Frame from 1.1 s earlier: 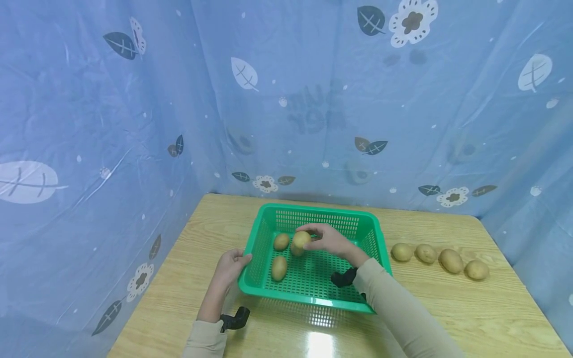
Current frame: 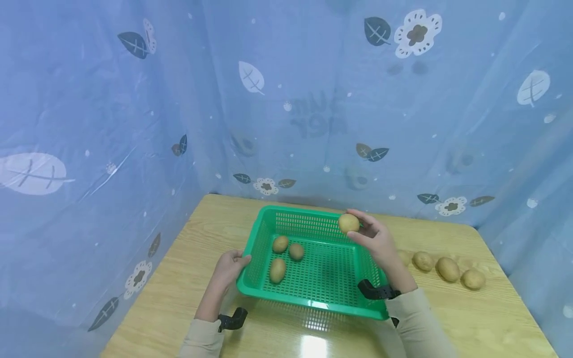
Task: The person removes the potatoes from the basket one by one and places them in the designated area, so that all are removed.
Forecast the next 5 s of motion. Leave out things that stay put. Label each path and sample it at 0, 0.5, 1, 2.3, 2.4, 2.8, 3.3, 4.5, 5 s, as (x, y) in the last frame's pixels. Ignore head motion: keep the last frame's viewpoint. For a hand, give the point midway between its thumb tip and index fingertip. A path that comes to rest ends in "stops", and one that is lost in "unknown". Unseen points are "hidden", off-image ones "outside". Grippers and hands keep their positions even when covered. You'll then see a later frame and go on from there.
small round yellow potato: (349, 224) (393, 232) (410, 268) (404, 289) stops
right hand: (351, 223) (397, 232) (413, 264) (407, 284) (407, 284) (415, 275) (417, 256) (317, 212) (300, 218)

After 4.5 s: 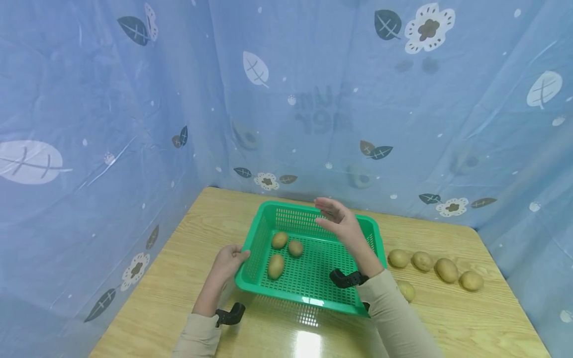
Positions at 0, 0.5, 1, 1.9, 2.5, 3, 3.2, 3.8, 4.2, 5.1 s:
round brown potato: (295, 248) (295, 248) (295, 248) (295, 248) (296, 249) (299, 244) (301, 241) (307, 227) (313, 220) (380, 233)
right hand: (319, 209) (301, 215) (294, 234) (291, 248) (292, 248) (295, 245) (297, 241) (303, 224) (311, 219) (380, 229)

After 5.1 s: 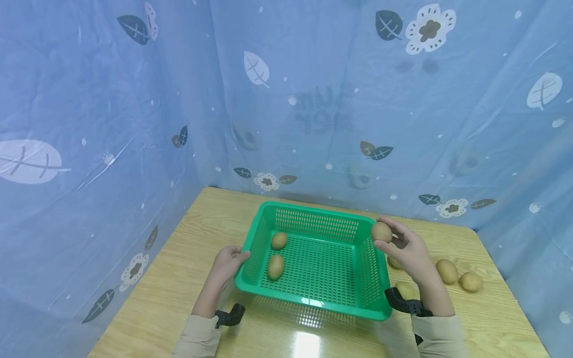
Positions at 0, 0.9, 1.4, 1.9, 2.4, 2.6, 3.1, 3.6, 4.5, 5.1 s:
round brown potato: (381, 234) (430, 275) (429, 291) stops
right hand: (381, 230) (433, 270) (430, 286) (427, 291) (430, 290) (434, 290) (439, 279) (421, 260) (340, 219) (295, 211)

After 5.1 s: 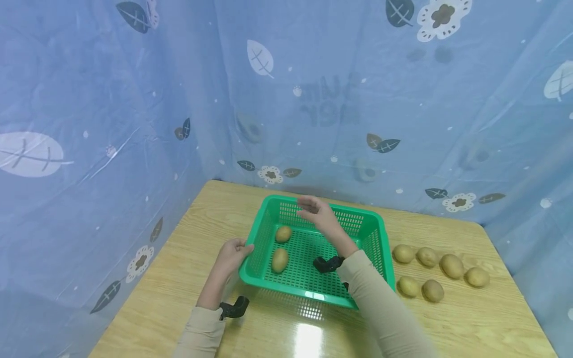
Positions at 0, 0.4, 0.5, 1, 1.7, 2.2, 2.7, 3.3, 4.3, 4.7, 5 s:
oblong golden potato: (283, 234) (283, 234) (283, 234) (283, 234) (284, 234) (284, 235) (286, 233) (286, 220) (328, 214) (353, 215) (382, 221)
right hand: (300, 205) (290, 221) (290, 223) (287, 229) (284, 233) (283, 235) (283, 232) (283, 220) (324, 212) (353, 214) (381, 219)

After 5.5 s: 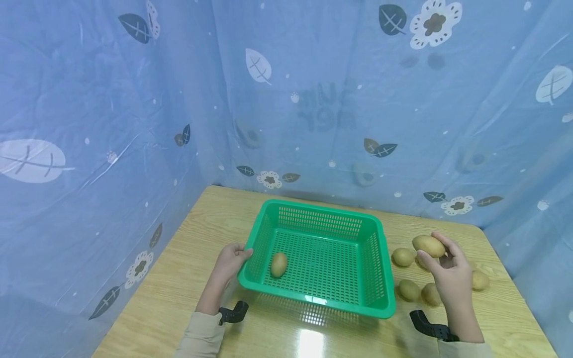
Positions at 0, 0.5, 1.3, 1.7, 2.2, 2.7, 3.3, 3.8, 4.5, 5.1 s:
oblong golden potato: (429, 246) (461, 279) (461, 296) stops
right hand: (430, 244) (462, 274) (466, 290) (465, 293) (465, 294) (466, 295) (485, 289) (463, 257) (377, 218) (308, 216)

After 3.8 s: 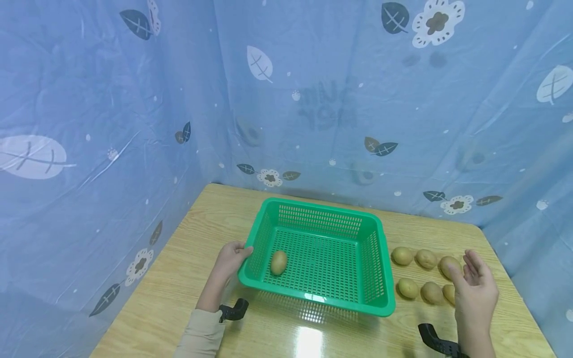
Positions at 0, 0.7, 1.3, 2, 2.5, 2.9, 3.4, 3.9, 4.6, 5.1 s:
right hand: (463, 256) (377, 217) (308, 214) (277, 246) (276, 256) (277, 259) (277, 260) (276, 263) (278, 266) (280, 261)

